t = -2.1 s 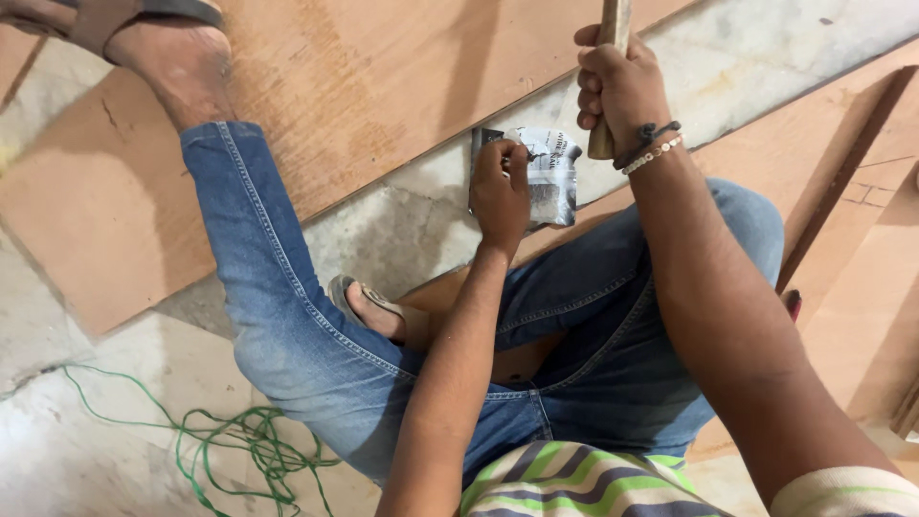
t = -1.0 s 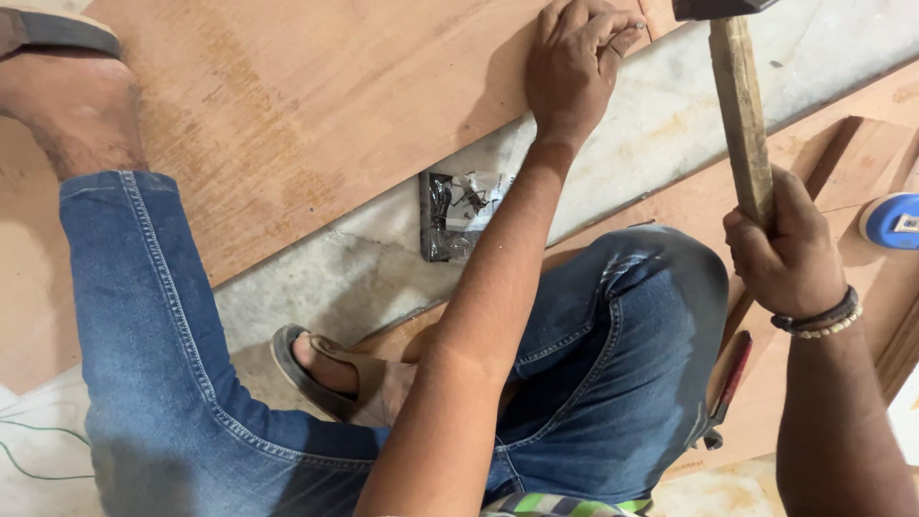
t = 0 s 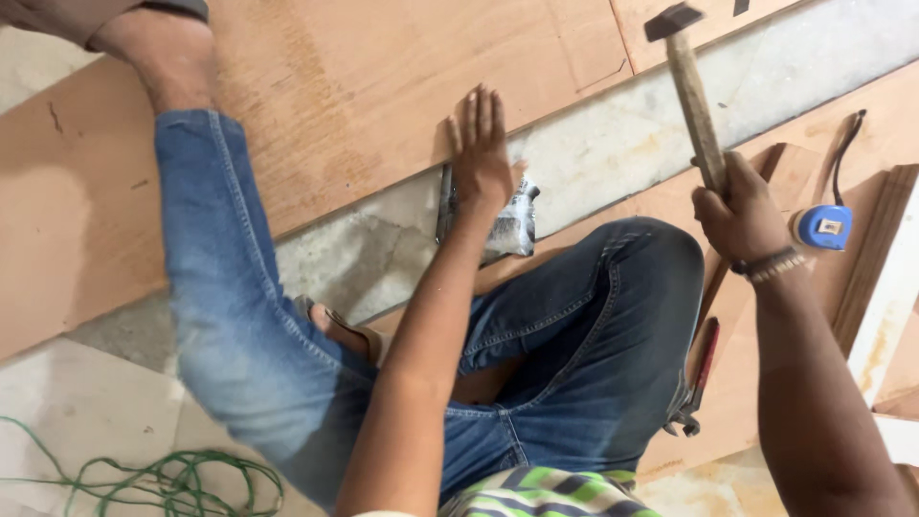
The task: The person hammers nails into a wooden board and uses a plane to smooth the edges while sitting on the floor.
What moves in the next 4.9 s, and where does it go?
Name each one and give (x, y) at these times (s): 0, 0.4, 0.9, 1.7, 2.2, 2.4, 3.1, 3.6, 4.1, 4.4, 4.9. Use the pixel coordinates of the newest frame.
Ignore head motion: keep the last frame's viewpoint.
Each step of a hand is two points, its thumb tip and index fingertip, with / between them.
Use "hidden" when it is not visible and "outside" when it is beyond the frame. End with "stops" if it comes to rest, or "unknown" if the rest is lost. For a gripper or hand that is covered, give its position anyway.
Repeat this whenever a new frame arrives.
wooden-handled hammer: (694, 103) (785, 28) outside (908, 91) outside (712, 94) (819, 72) outside outside outside outside
left hand: (531, 158)/(494, 89) (519, 183)/(472, 114) (519, 183)/(469, 120) (517, 180)/(463, 122) (516, 178)/(462, 119) (516, 180)/(463, 122) (516, 176)/(462, 118) (520, 179)/(467, 119) (515, 166)/(459, 108) (514, 167)/(456, 109) (515, 177)/(462, 119)
right hand: (700, 190)/(703, 172) (767, 165)/(755, 152) (769, 145)/(765, 146) (743, 138)/(740, 156) (757, 137)/(752, 133) (714, 164)/(729, 170) (863, 115)/(866, 98) (835, 127)/(825, 129) (869, 140)/(860, 142) (773, 154)/(768, 155) (779, 153)/(772, 151)

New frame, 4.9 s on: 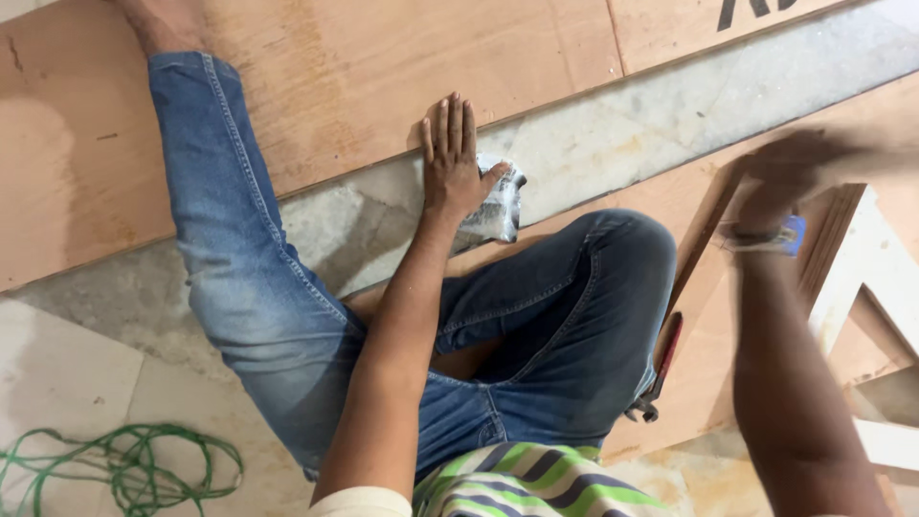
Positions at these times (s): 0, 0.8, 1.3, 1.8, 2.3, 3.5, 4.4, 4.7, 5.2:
wooden-handled hammer: (883, 161) (833, 59) (669, 36) (653, 19) (641, 7) (563, 29) (553, 33) (551, 37) (537, 47)
left hand: (508, 164)/(461, 104) (506, 170)/(458, 109) (493, 176)/(459, 95) (499, 156)/(456, 92) (501, 181)/(450, 122) (489, 176)/(480, 169) (478, 162)/(475, 159) (454, 140)/(448, 136) (417, 130)/(415, 123)
right hand: (750, 154)/(744, 152) (750, 124)/(743, 115) (610, 82)/(604, 84) (601, 83)/(594, 87) (591, 84)/(593, 95) (552, 125)/(547, 118) (547, 132)/(542, 126) (546, 133)/(542, 127) (538, 141)/(535, 134)

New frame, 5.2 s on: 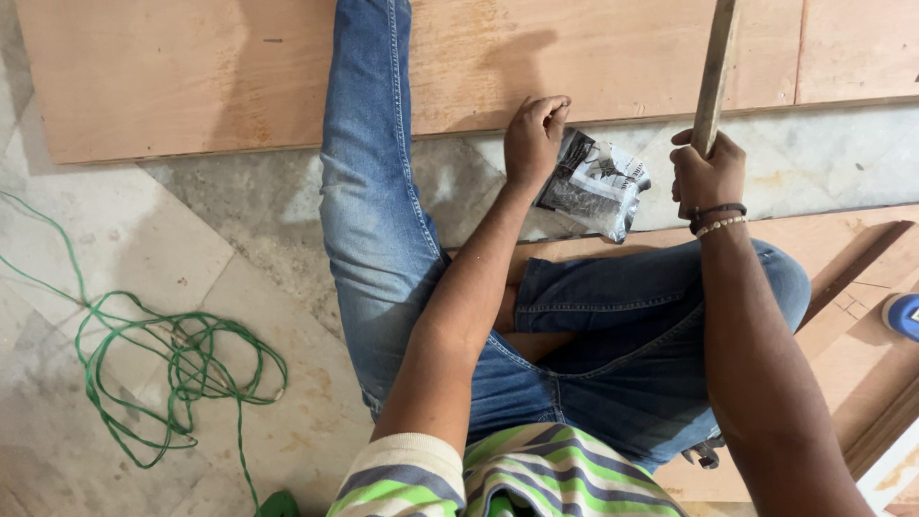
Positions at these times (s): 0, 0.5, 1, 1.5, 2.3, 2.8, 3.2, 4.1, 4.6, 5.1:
wooden-handled hammer: (717, 60) (607, 142) (604, 150) (592, 159) (598, 151) (605, 148) (599, 156) (809, 222) (796, 220) (795, 204)
left hand: (565, 108)/(565, 101) (561, 111)/(557, 105) (562, 110)/(556, 106) (562, 113)/(555, 108) (563, 110)/(556, 106) (565, 120)/(539, 92) (561, 128)/(532, 86) (563, 126)/(536, 82) (564, 127)/(537, 84) (569, 126)/(529, 74)
right hand: (680, 151)/(678, 144) (607, 231)/(611, 214) (604, 236)/(612, 205) (603, 238)/(615, 200) (603, 241)/(618, 207) (605, 243)/(606, 219) (603, 229)/(602, 221) (702, 238)/(686, 217) (659, 224)/(658, 205) (688, 232)/(676, 218)

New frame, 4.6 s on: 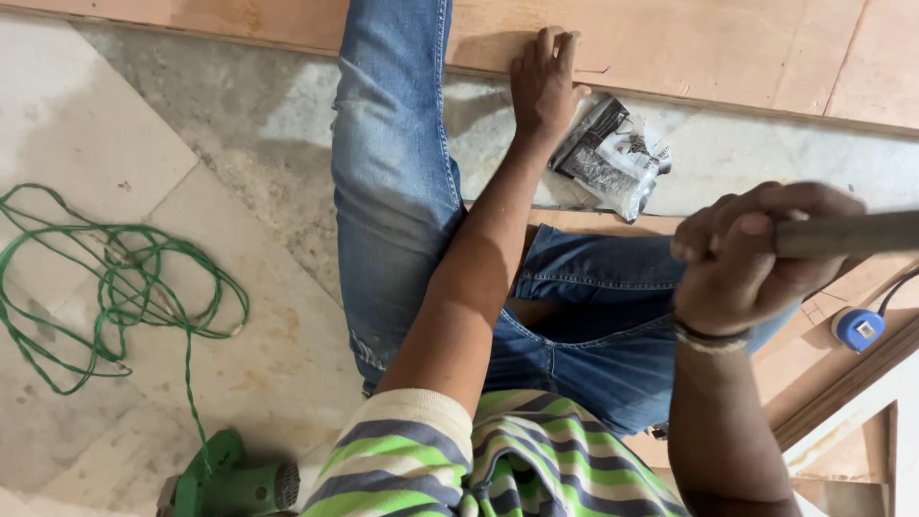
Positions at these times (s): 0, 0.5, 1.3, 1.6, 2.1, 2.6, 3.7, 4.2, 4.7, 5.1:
wooden-handled hammer: (876, 233) (879, 216) (622, 142) (649, 133) (706, 114) (783, 89) (735, 111) (743, 118) (737, 109) (732, 118)
left hand: (587, 90)/(573, 35) (591, 90)/(567, 21) (589, 84)/(563, 16) (589, 88)/(566, 21) (589, 90)/(570, 27) (584, 83)/(570, 21) (585, 97)/(598, 62) (632, 150)/(634, 132) (630, 144)/(636, 125) (616, 100)/(608, 71)
right hand: (717, 214)/(724, 194) (748, 226)/(741, 211) (627, 204)/(622, 198) (838, 228)/(801, 232) (783, 233)/(764, 217) (707, 216)/(705, 203) (678, 198)/(678, 184) (677, 196)/(680, 181) (673, 193)/(674, 181) (672, 196)/(671, 185)

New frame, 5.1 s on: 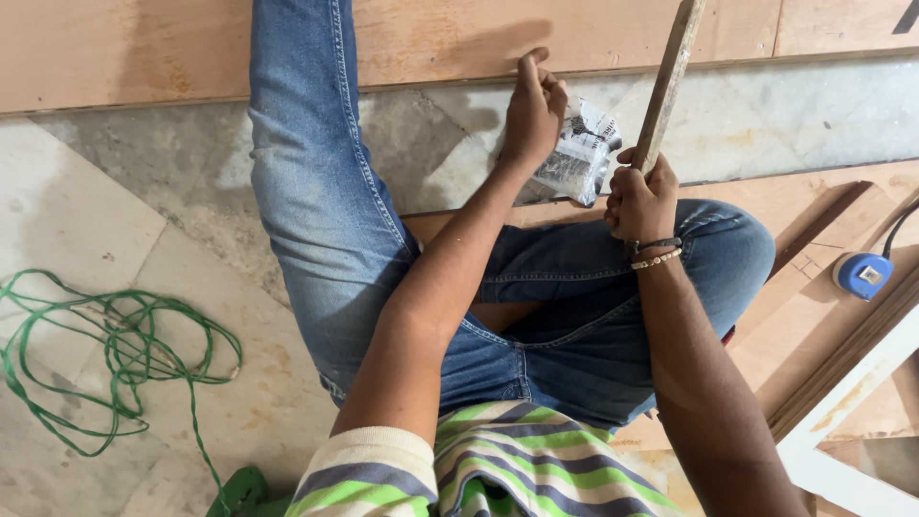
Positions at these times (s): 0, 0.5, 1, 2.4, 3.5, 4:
wooden-handled hammer: (669, 80) (664, 80) (681, 66) outside (716, 334) (715, 358)
small dark nail: hidden (560, 107) (542, 118) hidden hidden hidden
left hand: (559, 83)/(546, 55) (561, 107)/(559, 87) (544, 122)/(539, 113) (433, 142)/(432, 133) (697, 290)/(696, 258) (697, 302)/(717, 293)
right hand: (624, 171)/(622, 159) (623, 167)/(620, 157) (640, 154)/(638, 146) (847, 270)/(858, 254) (697, 398)/(728, 386) (706, 416)/(726, 403)

